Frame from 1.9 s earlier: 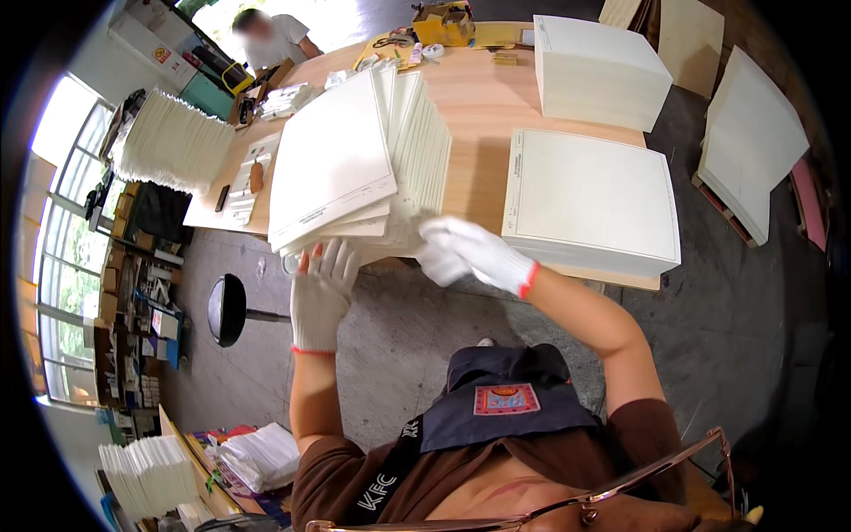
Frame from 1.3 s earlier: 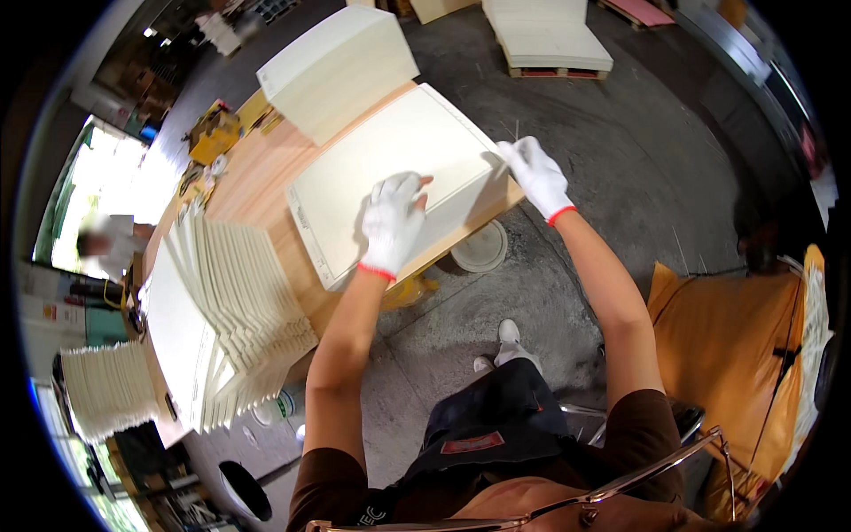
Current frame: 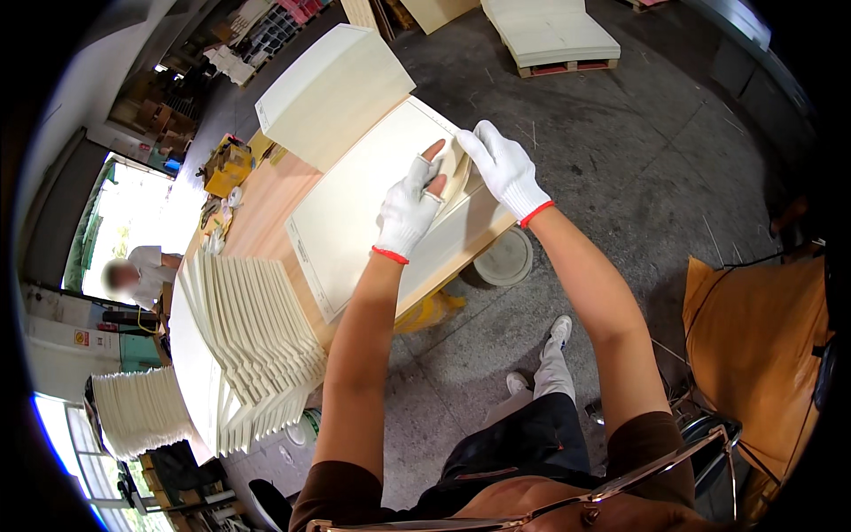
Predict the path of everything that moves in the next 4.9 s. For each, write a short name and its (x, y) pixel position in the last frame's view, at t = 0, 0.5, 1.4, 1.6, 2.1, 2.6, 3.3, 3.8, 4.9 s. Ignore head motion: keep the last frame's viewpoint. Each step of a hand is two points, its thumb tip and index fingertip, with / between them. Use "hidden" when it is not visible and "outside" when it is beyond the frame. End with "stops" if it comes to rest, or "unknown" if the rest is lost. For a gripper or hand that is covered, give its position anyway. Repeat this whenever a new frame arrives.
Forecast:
right hand: (467, 133)/(478, 147) (467, 134)/(476, 145) (459, 140)/(476, 147) (463, 134)/(474, 146) (468, 140)/(477, 146) (472, 137)/(472, 146) (464, 154)/(477, 147) (472, 139)/(482, 151) (484, 171)/(503, 163)

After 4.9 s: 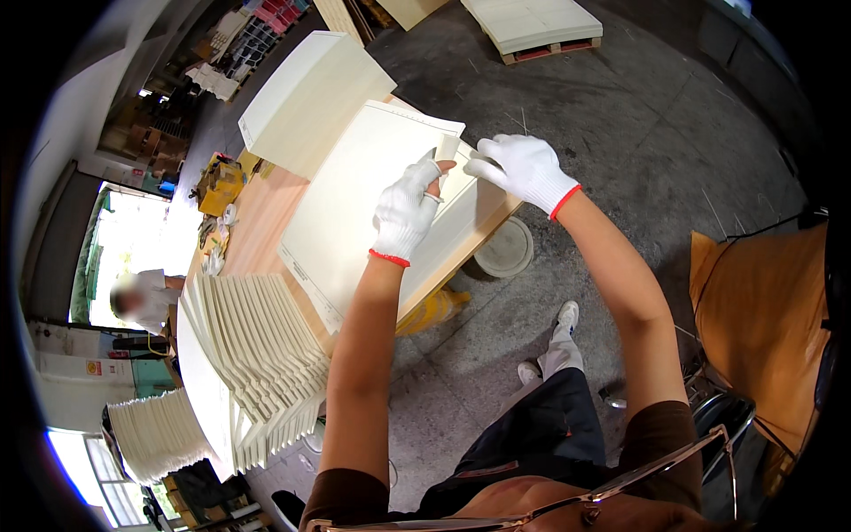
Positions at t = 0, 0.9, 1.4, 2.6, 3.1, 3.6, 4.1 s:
left hand: (436, 179)/(447, 162) (457, 188)/(450, 165) (439, 181)/(447, 157) (448, 196)/(458, 163) (440, 172)/(435, 153) (452, 186)/(450, 167) (447, 183)/(444, 161)
right hand: (473, 167)/(493, 156) (462, 140)/(471, 145) (475, 164)/(495, 155) (478, 139)/(495, 141) (467, 171)/(481, 153) (457, 142)/(468, 147) (456, 142)/(469, 149)

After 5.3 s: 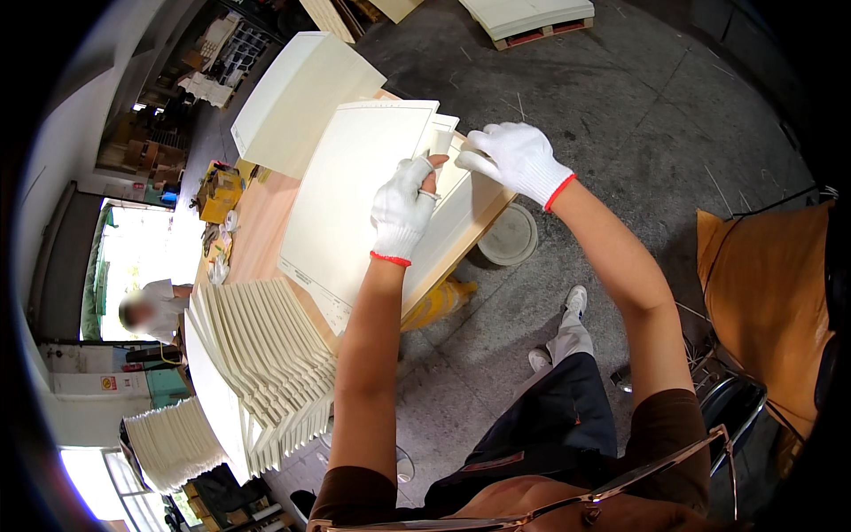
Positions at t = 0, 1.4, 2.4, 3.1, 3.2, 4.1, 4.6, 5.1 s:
bunch of white printed paper sheets: (352, 196) (354, 193) (350, 202) (412, 240) (422, 250) (206, 401) (204, 382) (204, 382)
left hand: (432, 173)/(443, 161) (448, 185)/(447, 161) (443, 189)/(432, 151) (384, 322)/(397, 303) (408, 331)/(406, 311) (233, 427)/(233, 419) (294, 462)/(288, 441) (412, 188)/(412, 172)
right hand: (466, 161)/(481, 148) (453, 133)/(457, 138) (443, 157)/(437, 172) (525, 188)/(516, 183) (543, 187)/(532, 179) (221, 385)/(236, 382) (321, 358)/(335, 356) (450, 162)/(486, 154)

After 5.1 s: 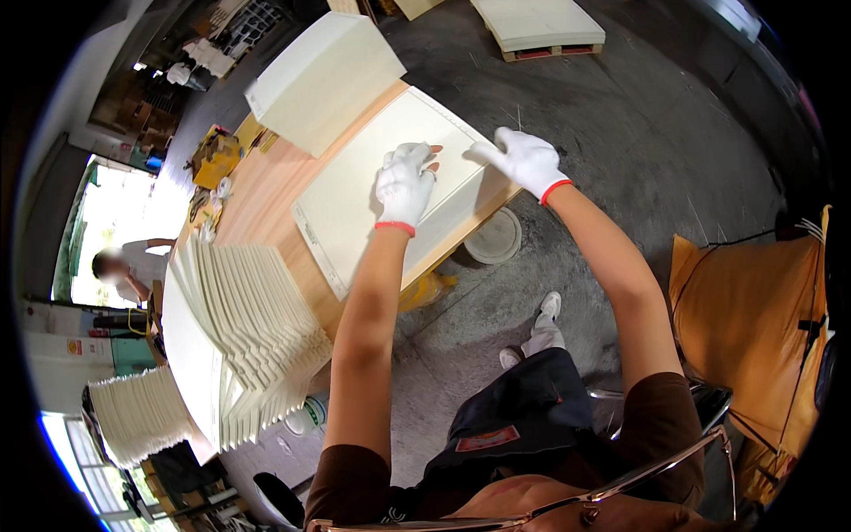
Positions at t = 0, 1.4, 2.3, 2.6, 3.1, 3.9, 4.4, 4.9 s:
left hand: (435, 169)/(437, 154) (457, 167)/(458, 146) (466, 175)/(460, 155) (452, 166)/(453, 149) (466, 176)/(459, 154) (454, 170)/(454, 139) (462, 155)/(455, 138) (467, 168)/(462, 151)
right hand: (474, 151)/(503, 150) (470, 124)/(482, 135) (474, 126)/(484, 134) (473, 127)/(485, 133) (474, 127)/(482, 135) (479, 156)/(506, 149) (478, 155)/(495, 140) (474, 128)/(480, 134)

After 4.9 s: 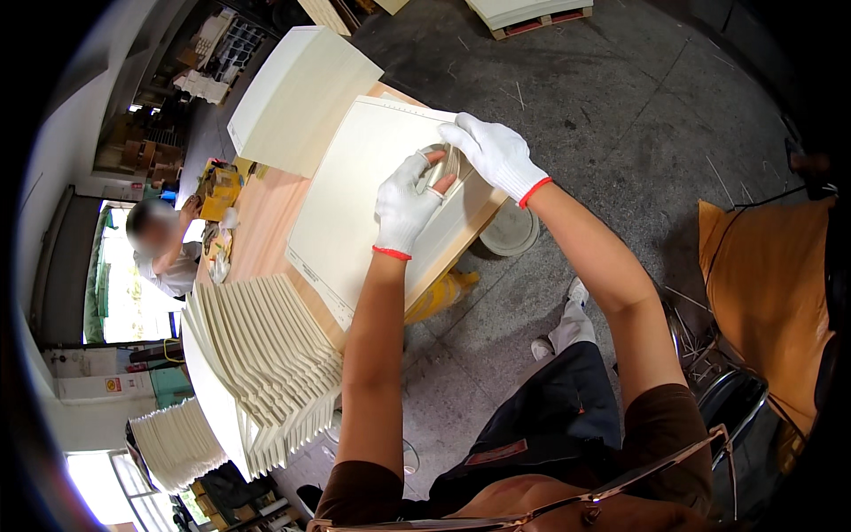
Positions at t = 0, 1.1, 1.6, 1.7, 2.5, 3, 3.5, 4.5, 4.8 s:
left hand: (447, 175)/(439, 156) (440, 170)/(441, 150) (446, 174)/(446, 151) (439, 171)/(442, 149) (452, 180)/(447, 159) (448, 187)/(456, 154) (439, 164)/(434, 144) (444, 169)/(441, 151) (452, 177)/(447, 154)
right hand: (445, 130)/(457, 132) (450, 129)/(464, 134) (451, 131)/(465, 133) (453, 137)/(472, 135) (453, 133)/(462, 134) (478, 129)/(492, 130) (455, 156)/(471, 136) (452, 131)/(467, 137) (454, 131)/(467, 137)

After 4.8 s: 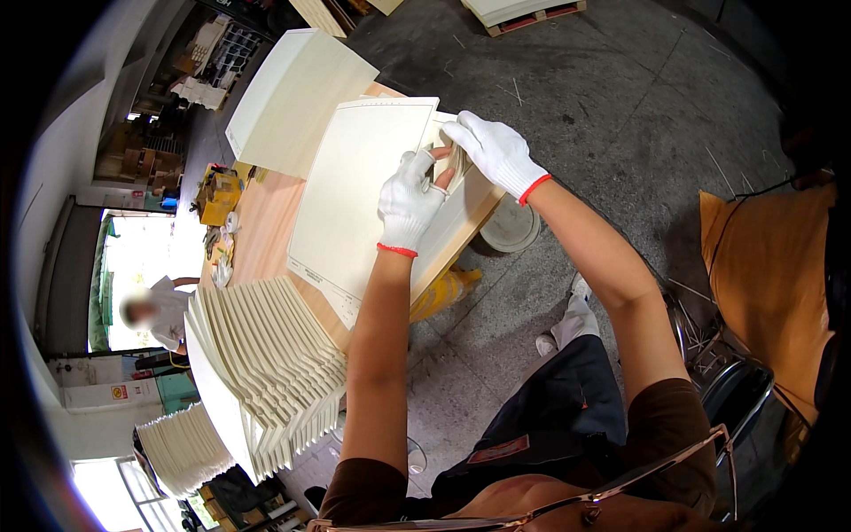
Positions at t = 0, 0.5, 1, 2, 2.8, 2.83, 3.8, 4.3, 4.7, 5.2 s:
bunch of white printed paper sheets: (354, 193) (354, 193) (355, 193) (356, 190) (360, 188) (360, 188) (402, 259) (169, 431) (200, 413) (206, 419)
left hand: (449, 173)/(444, 152) (450, 173)/(447, 152) (448, 172)/(447, 151) (440, 170)/(445, 154) (448, 172)/(446, 151) (448, 172)/(447, 149) (397, 332)/(410, 308) (255, 446)/(247, 429) (237, 417)/(239, 406) (312, 444)/(316, 437)
right hand: (449, 128)/(463, 133) (451, 129)/(464, 133) (451, 128)/(466, 134) (461, 146)/(468, 136) (455, 131)/(467, 135) (456, 131)/(468, 131) (529, 185)/(517, 178) (215, 387)/(219, 363) (222, 386)/(238, 381) (330, 352)/(341, 348)

